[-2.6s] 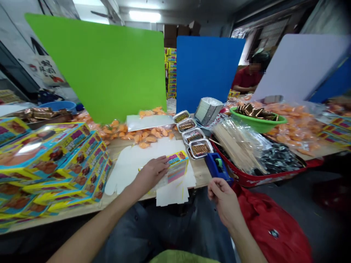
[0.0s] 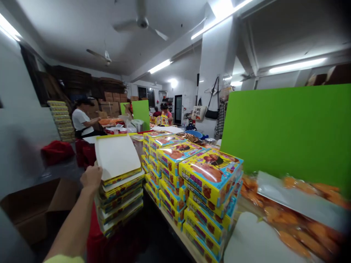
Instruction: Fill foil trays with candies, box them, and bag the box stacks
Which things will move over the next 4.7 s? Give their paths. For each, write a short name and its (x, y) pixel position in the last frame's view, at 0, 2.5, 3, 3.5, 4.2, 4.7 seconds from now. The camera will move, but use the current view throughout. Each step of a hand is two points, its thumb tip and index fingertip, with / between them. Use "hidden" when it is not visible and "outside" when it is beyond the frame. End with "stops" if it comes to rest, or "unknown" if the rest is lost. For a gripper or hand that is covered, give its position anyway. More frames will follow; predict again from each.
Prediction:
yellow candy box: (211, 172) (229, 178) outside outside outside outside
yellow candy box: (208, 199) (240, 214) outside outside outside outside
yellow candy box: (207, 215) (242, 227) outside outside outside outside
left hand: (103, 167)/(103, 171) (238, 197)/(238, 190) outside outside outside outside/(217, 249)

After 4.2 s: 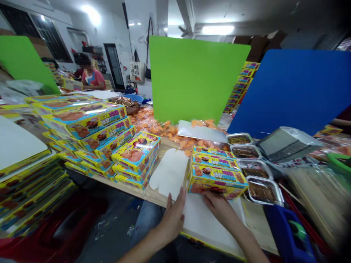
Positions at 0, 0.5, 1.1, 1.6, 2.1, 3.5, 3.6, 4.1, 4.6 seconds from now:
yellow candy box: (137, 149) (137, 149) (137, 153) (224, 213) (219, 208) (212, 236) (210, 239) (211, 245) (208, 199)
yellow candy box: (135, 169) (135, 169) (142, 170) (219, 184) (216, 186) stops
yellow candy box: (133, 180) (133, 180) (133, 180) (133, 180) (133, 180) (135, 191) (164, 187) (246, 230) (240, 220)
left hand: (178, 220)/(186, 190) (146, 191)/(136, 180) (129, 167)/(131, 162) (191, 233)/(177, 183) unknown
right hand: (206, 198)/(201, 195) (179, 179)/(178, 173) (150, 140)/(154, 141) (247, 241)/(253, 215) (243, 230)/(268, 211) (247, 257)/(233, 234) (248, 262)/(234, 239) outside/(234, 248) (270, 234)/(263, 212)

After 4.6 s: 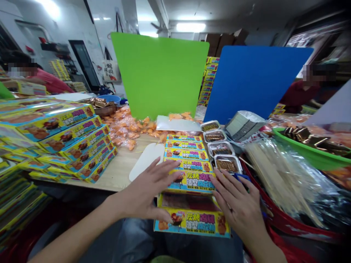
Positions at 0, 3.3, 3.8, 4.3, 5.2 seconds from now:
yellow candy box: (189, 182) hidden hidden (181, 191) (181, 191)
clear plastic bag: hidden (179, 120) (171, 88) (182, 221) outside
left hand: (171, 218)/(182, 172) (170, 111)/(167, 112) (162, 55)/(160, 63) outside (134, 209)/(142, 204)

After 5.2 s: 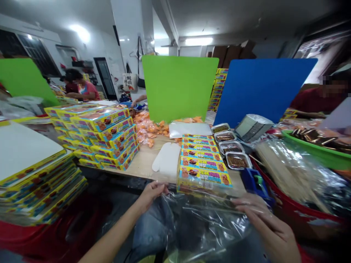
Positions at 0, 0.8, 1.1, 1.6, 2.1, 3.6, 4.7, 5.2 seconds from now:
yellow candy box: (197, 137) (197, 137) (197, 137) (197, 137) (197, 137) (197, 137) (197, 137) (204, 127)
clear plastic bag: (203, 223) (202, 229) (203, 234) (201, 227) (200, 220) (198, 219) (200, 213) (204, 191)
left hand: (164, 185)/(168, 184) (172, 199)/(172, 201) (162, 214)/(162, 216) (163, 208)/(166, 209) (166, 202)/(172, 202) (163, 197)/(167, 199) (172, 156)/(171, 161) unknown
right hand: (246, 213)/(239, 209) (233, 214)/(227, 216) (245, 230)/(241, 232) (237, 223)/(238, 237) (232, 212)/(228, 214) (234, 223)/(232, 238) (228, 170)/(229, 174) unknown

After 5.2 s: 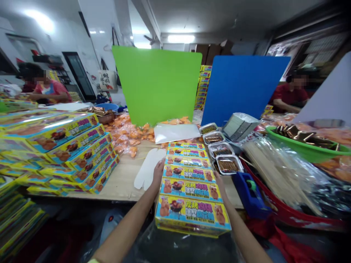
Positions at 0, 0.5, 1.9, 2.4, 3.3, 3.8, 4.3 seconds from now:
yellow candy box: (192, 161) (199, 158) outside (205, 192) (186, 150) hidden hidden
yellow candy box: (192, 147) (200, 135) (243, 249) (208, 173) (189, 134) hidden hidden
yellow candy box: (192, 134) (200, 115) (230, 181) outside (192, 115) (196, 173) (197, 205)
yellow candy box: (193, 178) (199, 183) hidden hidden (184, 166) hidden hidden
yellow candy box: (194, 197) (199, 210) hidden hidden (183, 181) hidden hidden
flat white and yellow display carton: hidden hidden hidden hidden hidden (191, 142) (195, 164)
clear plastic bag: (196, 220) (199, 189) (235, 226) hidden (195, 114) (196, 166) (195, 220)

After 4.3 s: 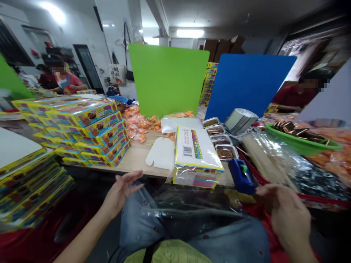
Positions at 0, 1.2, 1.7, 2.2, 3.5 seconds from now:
clear plastic bag: (195, 183) (194, 195) (198, 191) (198, 191) (198, 168)
left hand: (125, 176)/(140, 177) (159, 193)/(168, 200) (156, 198)/(163, 205) (149, 223)/(156, 210) (163, 158)/(159, 162)
right hand: (279, 184)/(262, 190) outside unknown

